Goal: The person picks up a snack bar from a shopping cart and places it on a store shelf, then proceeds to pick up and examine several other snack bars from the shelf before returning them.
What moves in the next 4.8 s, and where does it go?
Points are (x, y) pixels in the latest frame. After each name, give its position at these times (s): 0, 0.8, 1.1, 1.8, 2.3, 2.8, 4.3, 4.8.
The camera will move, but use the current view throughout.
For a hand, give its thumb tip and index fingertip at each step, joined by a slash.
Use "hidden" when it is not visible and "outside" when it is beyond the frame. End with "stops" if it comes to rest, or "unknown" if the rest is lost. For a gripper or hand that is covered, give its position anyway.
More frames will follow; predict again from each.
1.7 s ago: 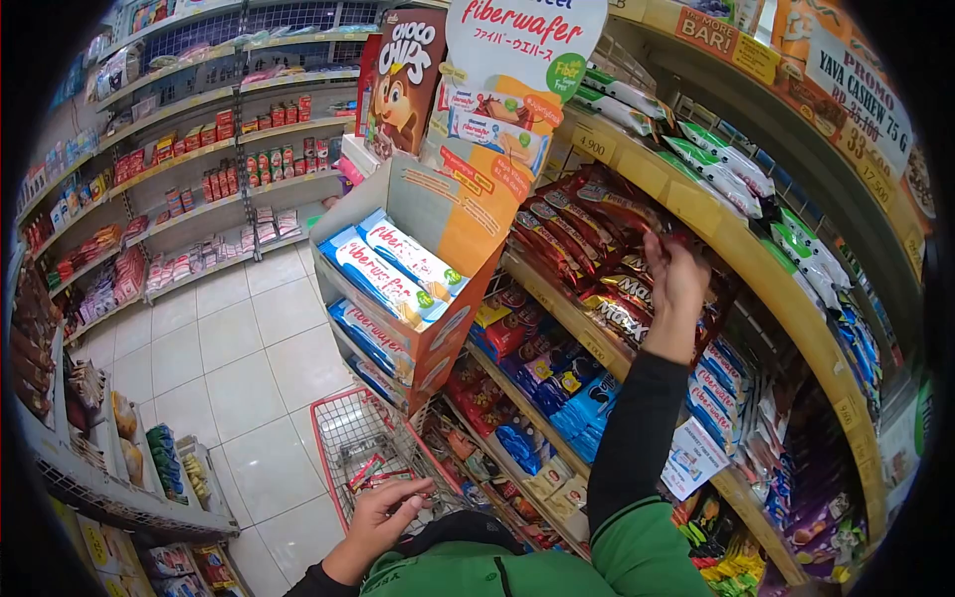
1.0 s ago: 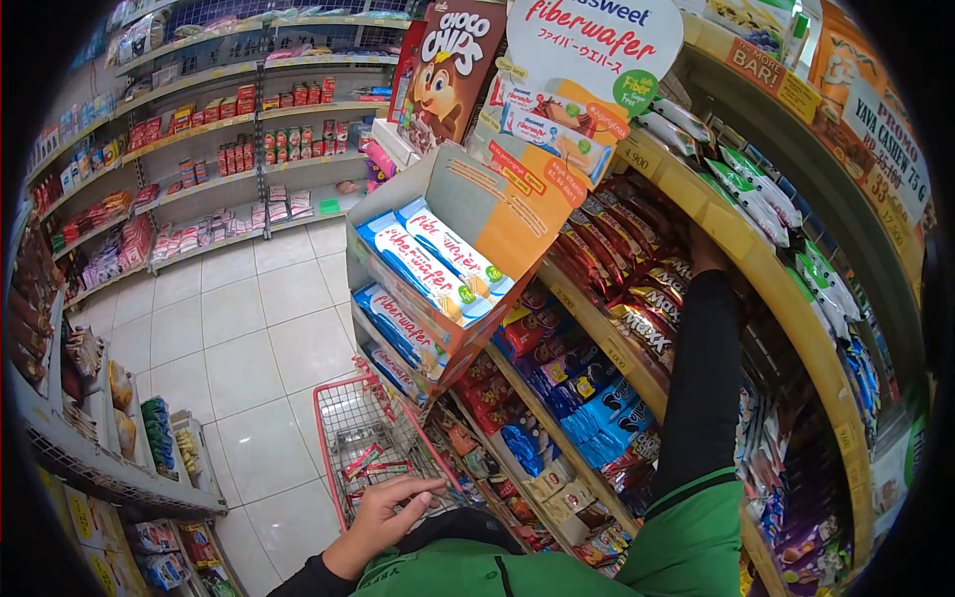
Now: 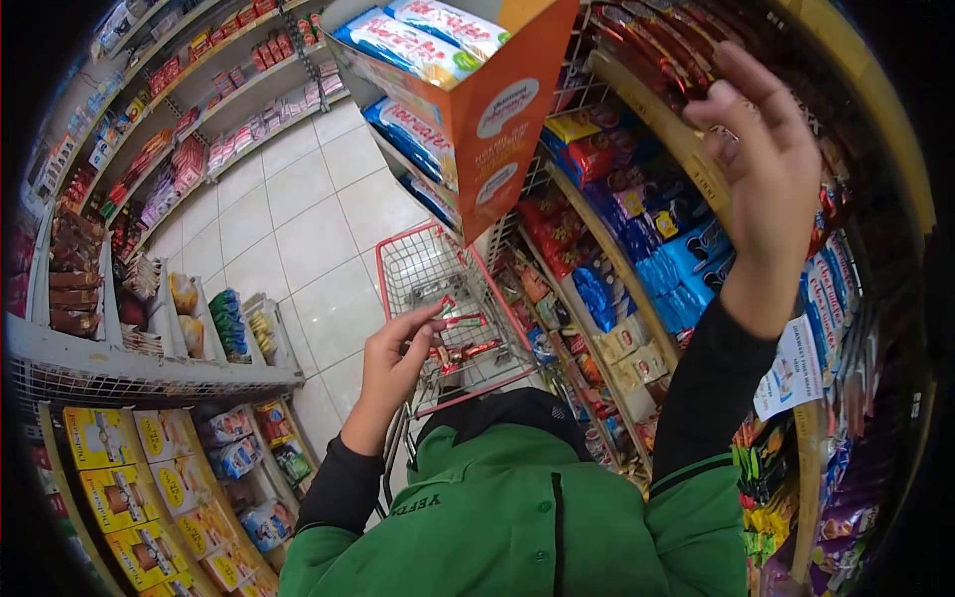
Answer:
red Beng-Beng snack bar: hidden hidden hidden hidden (450, 361) (451, 332) (767, 265) (733, 3)
left hand: (427, 328)/(437, 307) (451, 354)/(449, 350) (452, 369)/(442, 365) (446, 356)/(451, 367) (450, 350)/(456, 362) (470, 350)/(467, 341) (543, 276)/(562, 263) (522, 268)/(540, 258)
right hand: (721, 91)/(720, 59) (550, 399)/(556, 396) (554, 402)/(554, 395) (549, 407)/(548, 400) (544, 409)/(545, 401) (534, 411)/(547, 401) (813, 335)/(810, 289) (755, 25)/(770, 11)

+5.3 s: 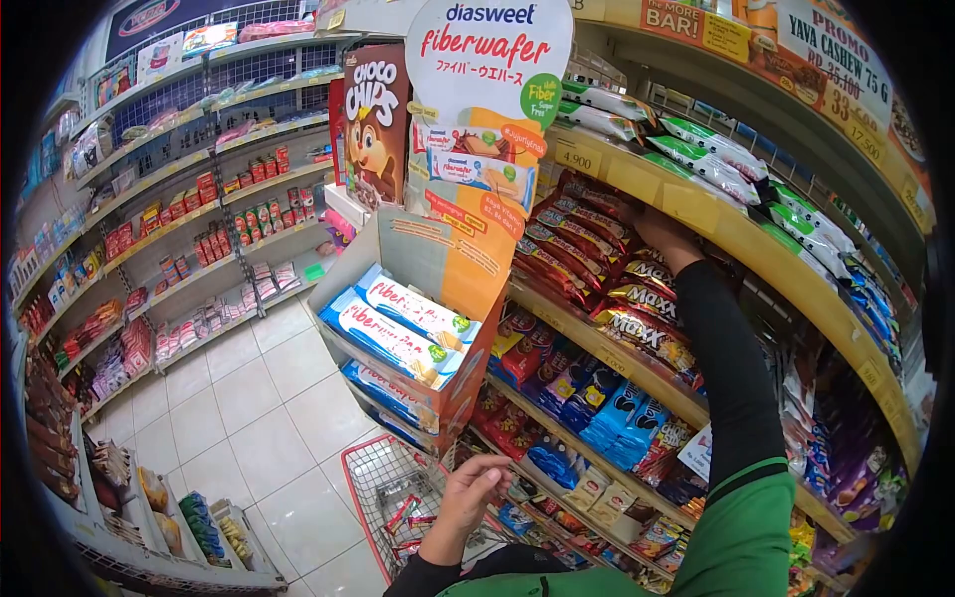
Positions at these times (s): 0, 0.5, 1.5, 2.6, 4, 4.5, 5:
red Beng-Beng snack bar: hidden hidden (442, 537) (418, 545) (511, 494) (627, 427) (667, 241)
left hand: (494, 471)/(504, 460) (503, 474)/(513, 463) (380, 487)/(381, 477) (442, 545)/(444, 539) (467, 517)/(492, 513) (486, 529)/(490, 516) (501, 541)/(508, 526)
right hand: (623, 207)/(636, 182) (630, 206)/(639, 186) (639, 558)/(629, 533) (540, 559)/(538, 544) (511, 505)/(504, 494) (644, 459)/(640, 433) (682, 241)/(680, 229)

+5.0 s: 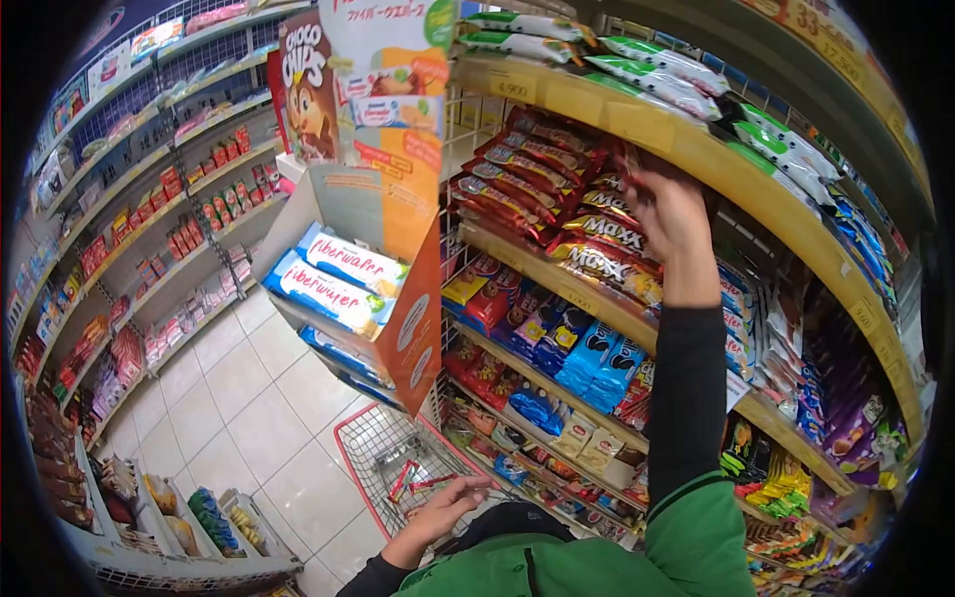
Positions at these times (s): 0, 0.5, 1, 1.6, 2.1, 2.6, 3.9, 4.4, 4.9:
left hand: (480, 497)/(487, 480) (458, 490)/(466, 473) (457, 491)/(464, 473) (458, 492)/(466, 475) (444, 487)/(448, 473) (416, 477)/(416, 469) (449, 507)/(446, 504) (441, 499)/(440, 496) (443, 505)/(438, 497)
right hand: (638, 165)/(636, 153) (672, 109)/(645, 88) (677, 103)/(648, 82) (660, 95)/(643, 82) (606, 194)/(615, 175) (529, 510)/(530, 495) (533, 515)/(527, 505) stops

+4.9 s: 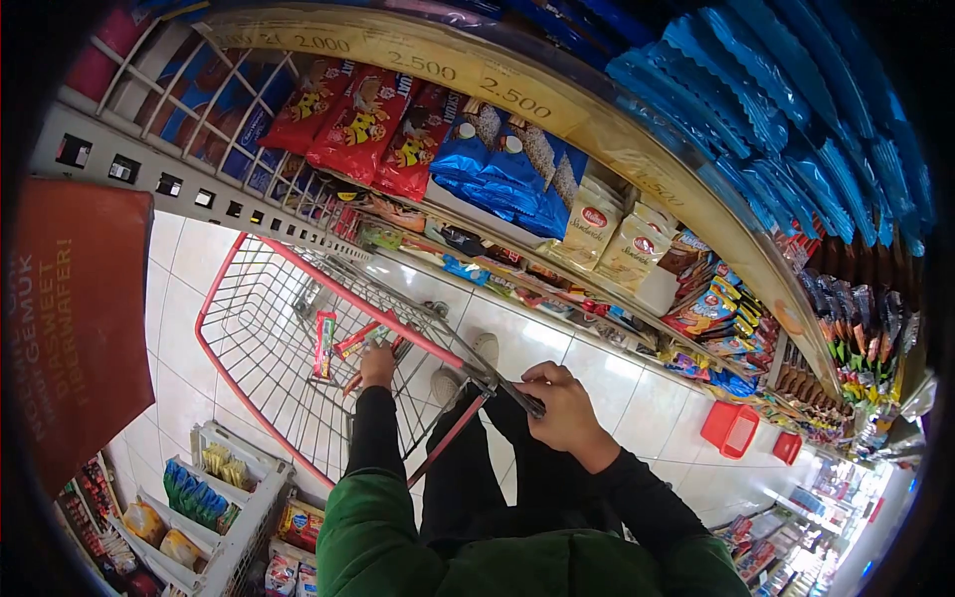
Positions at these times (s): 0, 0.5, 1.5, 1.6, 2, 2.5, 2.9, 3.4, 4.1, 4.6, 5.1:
red Beng-Beng snack bar: (363, 376) (377, 349) (710, 537) (755, 546) (822, 576) hidden hidden hidden hidden hidden hidden
red Beng-Beng snack bar: hidden (370, 360) outside outside hidden hidden hidden hidden outside outside hidden
left hand: (390, 358)/(381, 348) (391, 375)/(375, 364) outside/(625, 554) outside/(663, 578) unknown
right hand: (531, 409)/(518, 391) (533, 413)/(520, 391) (807, 452)/(780, 436) (840, 444)/(826, 433) (851, 491)/(873, 400) unknown

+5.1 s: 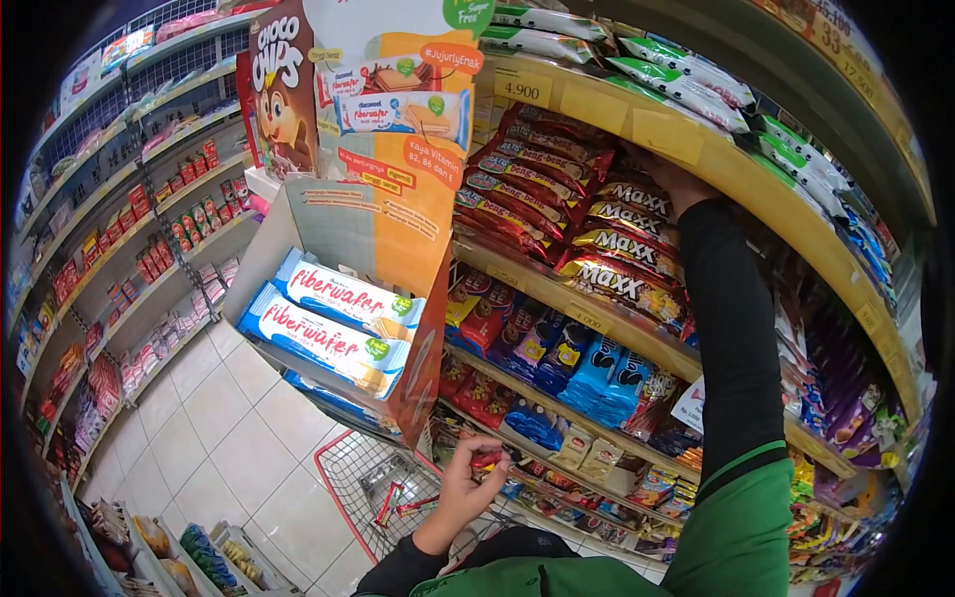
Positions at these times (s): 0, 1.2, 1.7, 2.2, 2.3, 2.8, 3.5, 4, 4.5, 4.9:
red Beng-Beng snack bar: (486, 463) (612, 396) (572, 385) (650, 254) (663, 223) (662, 176) hidden hidden hidden hidden
left hand: (505, 464)/(496, 444) (531, 417)/(514, 386) (571, 450)/(571, 426) (569, 473)/(577, 452) (558, 476)/(567, 456) (523, 476)/(534, 457) (515, 473)/(524, 453) (512, 474)/(520, 455) (514, 472)/(522, 455) (436, 463)/(440, 461)
right hand: (630, 121)/(643, 93) (668, 364)/(666, 348) (594, 453)/(596, 418) (676, 287)/(665, 275) (690, 242)/(679, 239) (693, 169)/(680, 162) (697, 138)/(690, 119) (682, 104)/(657, 90) (653, 116)/(644, 94) (655, 168)/(646, 162)

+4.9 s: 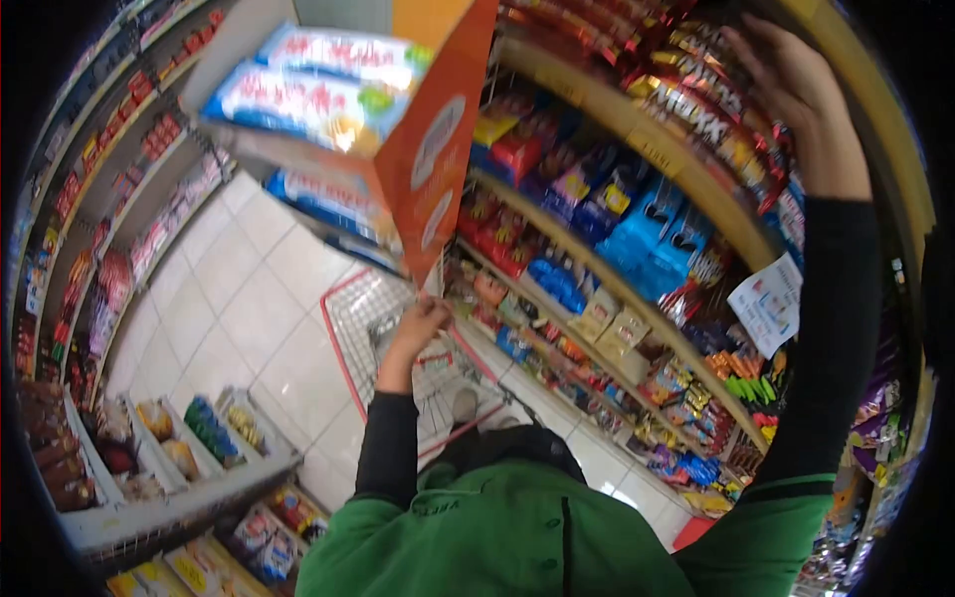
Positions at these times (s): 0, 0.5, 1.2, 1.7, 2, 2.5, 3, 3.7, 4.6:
red Beng-Beng snack bar: (425, 358) (425, 358) (425, 358) (444, 390) (446, 383) (493, 374) (702, 456) (826, 195) (746, 21)
red and green snack bar: (391, 354) (391, 354) (409, 377) (425, 387) (426, 381) (450, 358) (662, 461) (541, 261) (512, 249)
left hand: (446, 309)/(450, 307) (456, 425)/(434, 420) (437, 397)/(429, 384) (438, 399)/(431, 391) (442, 393)/(431, 390) (474, 401)/(470, 390) (676, 490)/(700, 474) (602, 297)/(605, 262) (542, 264)/(533, 223)
right hand: (753, 22)/(741, 14) (544, 425)/(552, 407) (564, 443)/(562, 431) (564, 443)/(561, 428) (563, 441)/(563, 424) (598, 458)/(607, 439) (755, 480)/(748, 454) (880, 295)/(873, 267) (785, 24)/(782, 11)

